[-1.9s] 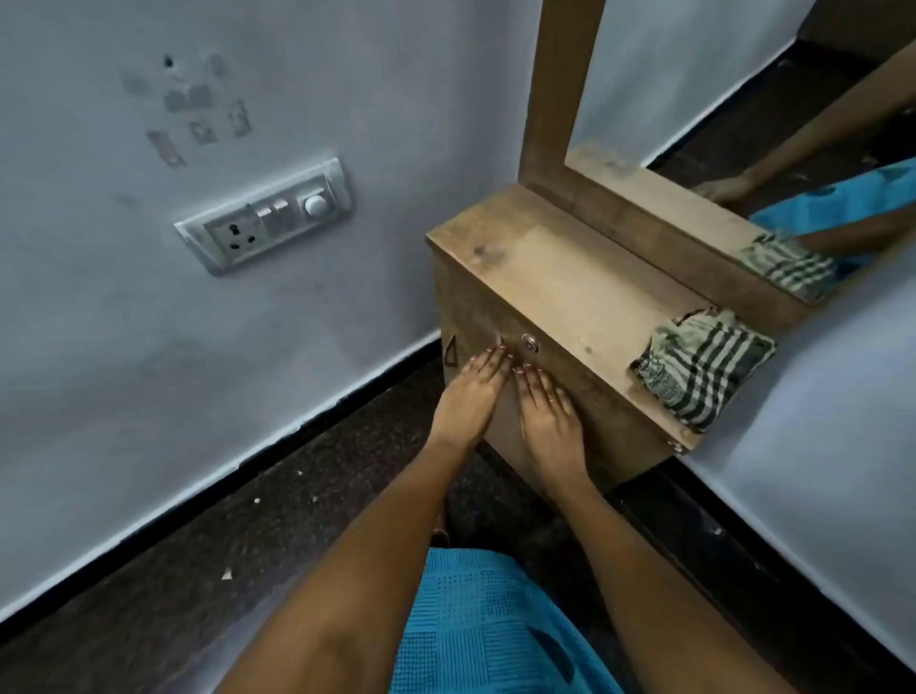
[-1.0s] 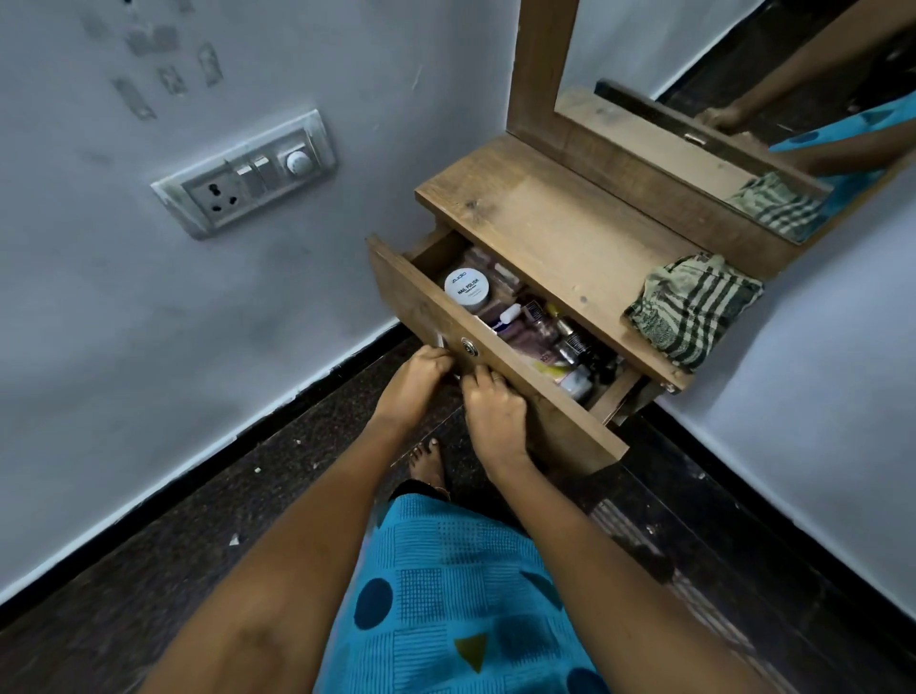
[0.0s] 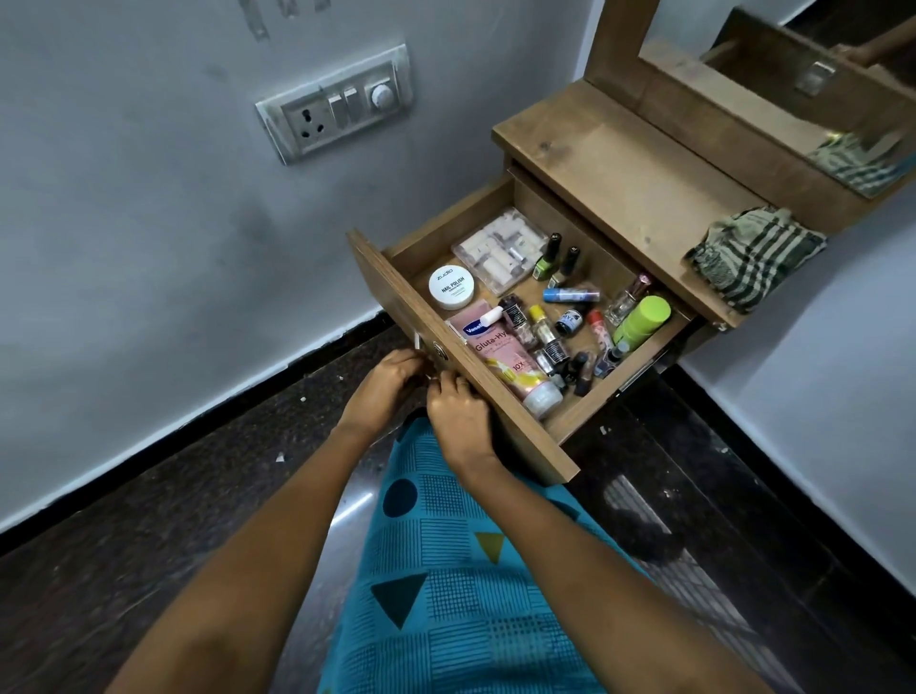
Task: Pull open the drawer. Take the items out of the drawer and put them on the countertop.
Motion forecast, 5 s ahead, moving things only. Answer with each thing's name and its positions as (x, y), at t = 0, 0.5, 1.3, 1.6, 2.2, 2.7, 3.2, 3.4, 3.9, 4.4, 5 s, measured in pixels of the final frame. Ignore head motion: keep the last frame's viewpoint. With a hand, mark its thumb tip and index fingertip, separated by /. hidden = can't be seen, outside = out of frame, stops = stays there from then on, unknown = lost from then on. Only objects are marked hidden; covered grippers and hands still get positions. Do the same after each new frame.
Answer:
pink Vaseline lotion tube: (504, 356) (504, 356) (503, 349) (506, 352) (514, 339) (606, 223) (686, 147) (692, 152) (693, 156) stops
left hand: (421, 386)/(432, 366) (417, 363)/(430, 347) (462, 297)/(454, 288) (470, 302)/(449, 282) (467, 291)/(443, 278) (535, 185)/(531, 180) (620, 131)/(611, 119) (625, 135)/(621, 129) (624, 131)/(611, 127) (520, 197)/(535, 192) (460, 245)/(458, 248)
right hand: (430, 441)/(435, 423) (446, 404)/(440, 397) (550, 392)/(546, 368) (533, 402)/(544, 368) (545, 383)/(554, 348) (639, 286)/(662, 245) (724, 190)/(746, 155) (734, 189)/(750, 155) (736, 190)/(762, 150) (606, 217)/(605, 201) (517, 276)/(517, 277)

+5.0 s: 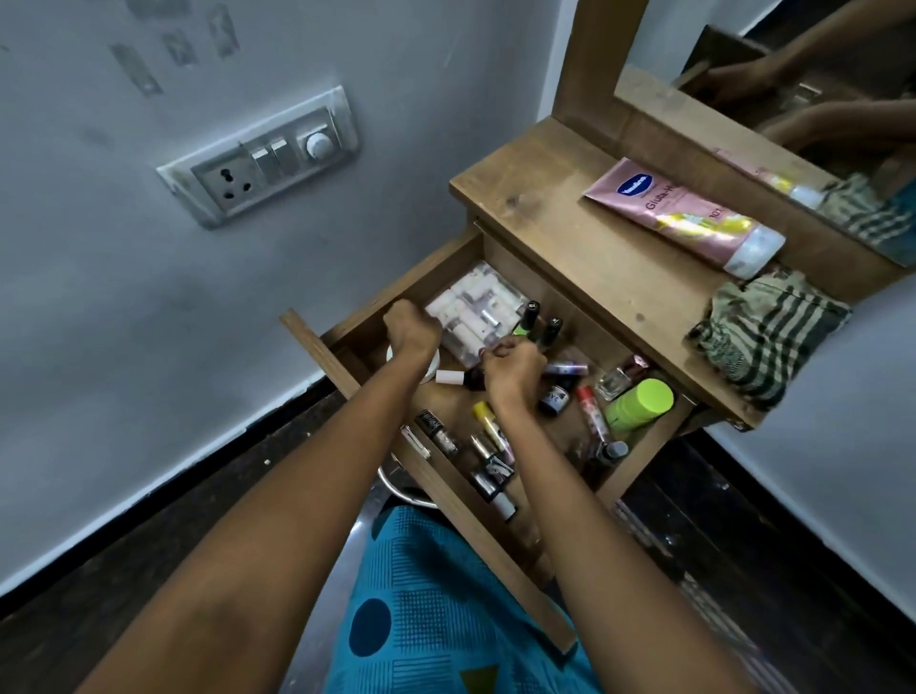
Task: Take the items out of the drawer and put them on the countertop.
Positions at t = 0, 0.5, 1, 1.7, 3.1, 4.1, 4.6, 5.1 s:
clear plastic box: (475, 310) (476, 308) (461, 318) (481, 235) (526, 178) stops
dark nail polish with white cap: (461, 378) (461, 378) (461, 378) (461, 378) (461, 378) (469, 376) (481, 359) (561, 238)
black nail polish with pale blue label: (557, 396) (557, 396) (557, 396) (557, 396) (557, 396) (550, 399) (539, 379) (603, 264)
left hand: (421, 317)/(420, 317) (447, 314)/(441, 311) (438, 326)/(435, 326) (446, 249)/(434, 245) (489, 233)/(482, 221) (447, 381)/(448, 370) (482, 362)/(476, 345) (572, 221)/(569, 200)
right hand: (490, 350)/(490, 348) (485, 346)/(495, 339) (473, 353)/(481, 349) (494, 276)/(508, 267) (542, 249)/(540, 222) (569, 382)/(549, 371) (548, 390)/(541, 368) (604, 262)/(612, 231)

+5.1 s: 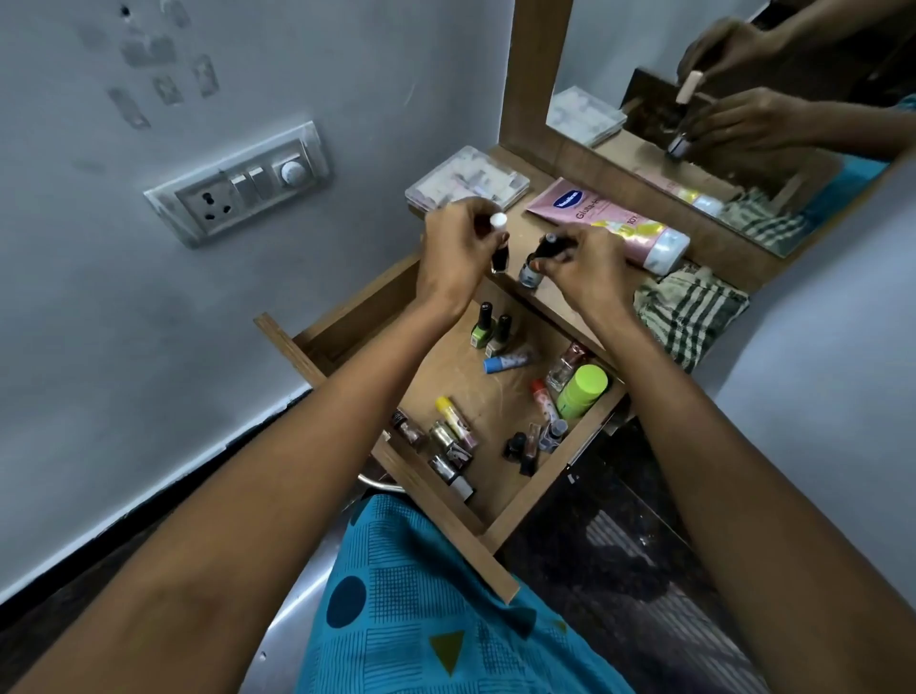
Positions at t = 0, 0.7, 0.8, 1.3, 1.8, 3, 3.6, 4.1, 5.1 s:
dark nail polish with white cap: (499, 243) (519, 197) stops
black nail polish with pale blue label: (537, 265) (536, 199) stops
glitter nail polish with black cap: (408, 428) (408, 428) (408, 428) (408, 428) (408, 428) (422, 397) (490, 236) (496, 212) (498, 217)
gold nail polish with dark cap: (451, 444) (451, 444) (451, 444) (451, 444) (451, 444) (461, 417) (540, 239) (529, 217) (523, 224)
left hand: (502, 226)/(500, 209) (515, 177)/(517, 167) (514, 179)/(512, 166) (486, 277)/(493, 263) (400, 413)/(419, 398) (421, 400)/(435, 386) (498, 230)/(496, 213) (498, 213)/(497, 186) (469, 404)/(480, 399)
right hand: (537, 262)/(543, 237) (535, 199)/(540, 178) (535, 201)/(539, 180) (533, 281)/(519, 275) (456, 429)/(453, 434) (448, 418)/(458, 401) (527, 240)/(539, 216) (523, 232)/(532, 211) (508, 373)/(501, 369)

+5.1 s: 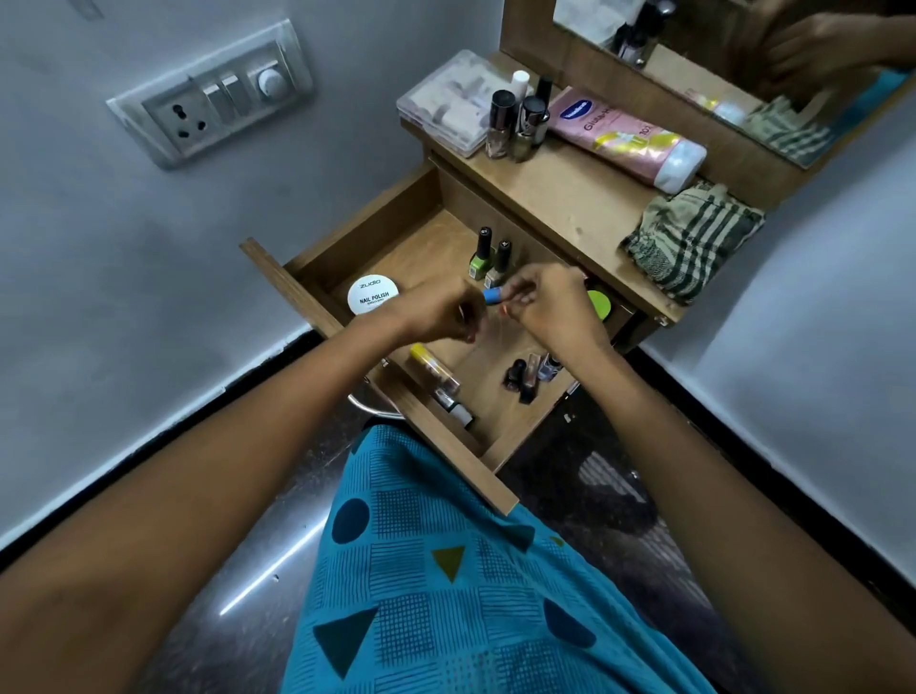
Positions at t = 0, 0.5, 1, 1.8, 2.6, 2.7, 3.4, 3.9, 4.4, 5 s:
silver nail polish: (454, 408) (463, 413) (467, 403) (552, 147) (546, 134) stops
small black nail polish: (515, 375) (513, 376) (513, 374) (587, 151) (572, 123) (573, 123) (581, 115) stops
lip gloss with black cap: (531, 379) (531, 379) (531, 379) (531, 379) (531, 379) (531, 379) (531, 379) (535, 369) (519, 337) (565, 142)
small bluish spray bottle: (550, 368) (550, 368) (550, 368) (550, 368) (550, 368) (550, 368) (550, 368) (552, 359) (551, 347) (600, 165)
left hand: (468, 331)/(480, 327) (466, 416)/(475, 414) (477, 408)/(485, 401) (560, 132)/(561, 108) (555, 104)/(548, 83) (548, 102)/(543, 79) (522, 361)/(509, 358) (527, 363)/(516, 368) (521, 341)/(506, 337) (562, 142)/(560, 130)
right hand: (509, 299)/(501, 295) (518, 372)/(505, 354) (519, 364)/(511, 356) (599, 131)/(591, 109) (583, 113)/(573, 83) (586, 120)/(579, 84) (552, 344)/(547, 330) (563, 351)/(553, 330) (555, 343)/(549, 323) (622, 123)/(616, 102)

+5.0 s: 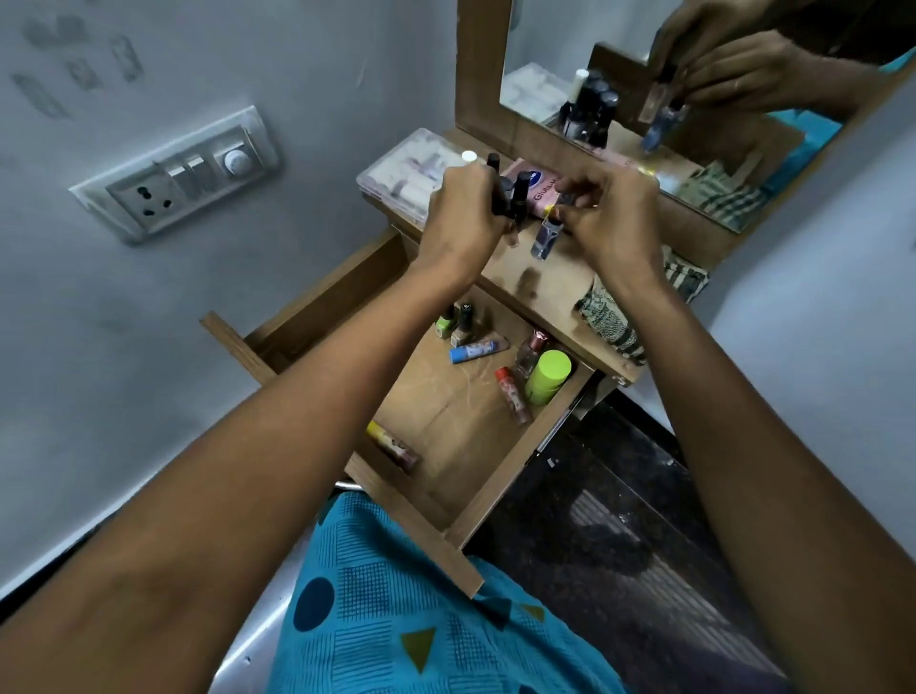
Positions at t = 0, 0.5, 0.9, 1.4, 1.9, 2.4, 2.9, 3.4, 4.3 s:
small bluish spray bottle: (547, 235) (541, 213) (539, 211) stops
glass perfume bottle with pink cap: (531, 352) (531, 352) (531, 352) (531, 352) (531, 352) (534, 352) (514, 364) (509, 314) (568, 225)
lime green bottle: (547, 376) (547, 376) (547, 376) (547, 376) (547, 376) (545, 377) (538, 380) (541, 336) (603, 232)
left hand: (508, 218)/(505, 206) (514, 210)/(528, 214) (511, 202)/(524, 206) (506, 256)/(512, 243) (500, 351)/(521, 330) (520, 367)/(526, 335) (513, 372)/(522, 348) (510, 325)/(517, 289) (565, 230)/(567, 198)
right hand: (562, 200)/(555, 180) (554, 184)/(545, 158) (550, 189)/(547, 157) (561, 248)/(557, 229) (558, 389)/(565, 368) (534, 383)/(563, 348) (529, 391)/(547, 348) (524, 344)/(556, 287) (590, 227)/(630, 179)

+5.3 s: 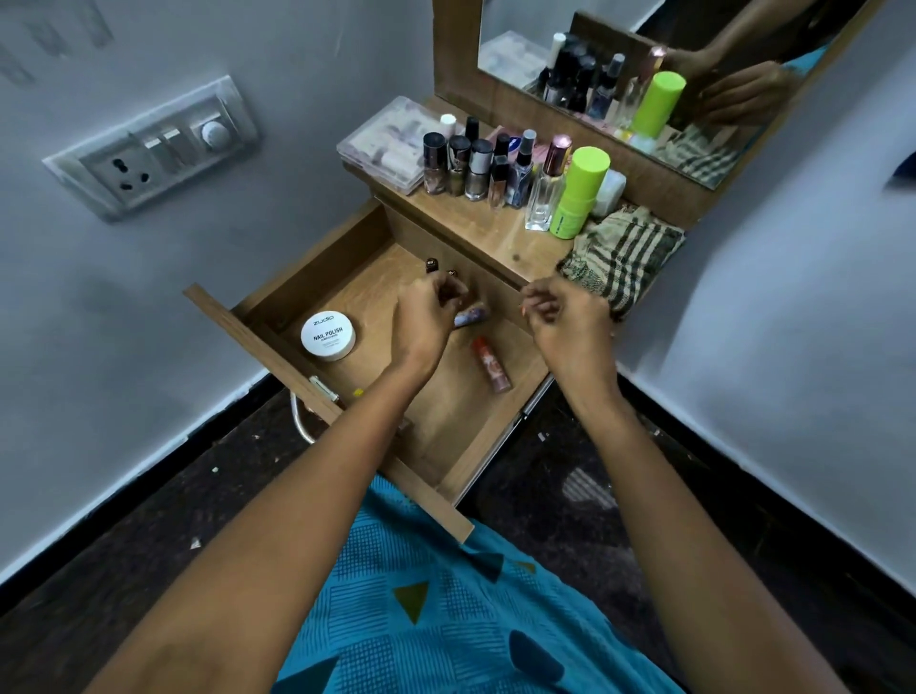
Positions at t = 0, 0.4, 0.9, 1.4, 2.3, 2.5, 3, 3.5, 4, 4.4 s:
blue lip balm: (468, 316) (464, 316) (467, 315) (463, 318) (444, 180) (443, 180) (437, 176) stops
red lip balm: (491, 365) (488, 350) (485, 346) (486, 335) (491, 189) (475, 187) (462, 176) stops
yellow lip balm: (359, 393) (359, 393) (359, 393) (359, 393) (359, 393) (359, 393) (359, 393) (359, 393) (368, 415) (370, 409)
left hand: (451, 302)/(464, 292) (434, 316)/(440, 305) (445, 320)/(445, 311) (447, 330)/(439, 323) (447, 206)/(438, 185) (450, 201)/(440, 185) (443, 197)/(432, 179) (413, 226)/(414, 207) (389, 391)/(406, 389) (392, 416)/(396, 412)
right hand: (527, 309)/(523, 291) (501, 347)/(499, 347) (497, 344)/(500, 329) (484, 345)/(492, 335) (476, 205)/(477, 205) (465, 199)/(461, 205) (453, 194)/(461, 194) (459, 216)/(468, 209) (463, 307)/(464, 296) (440, 290)/(451, 261)

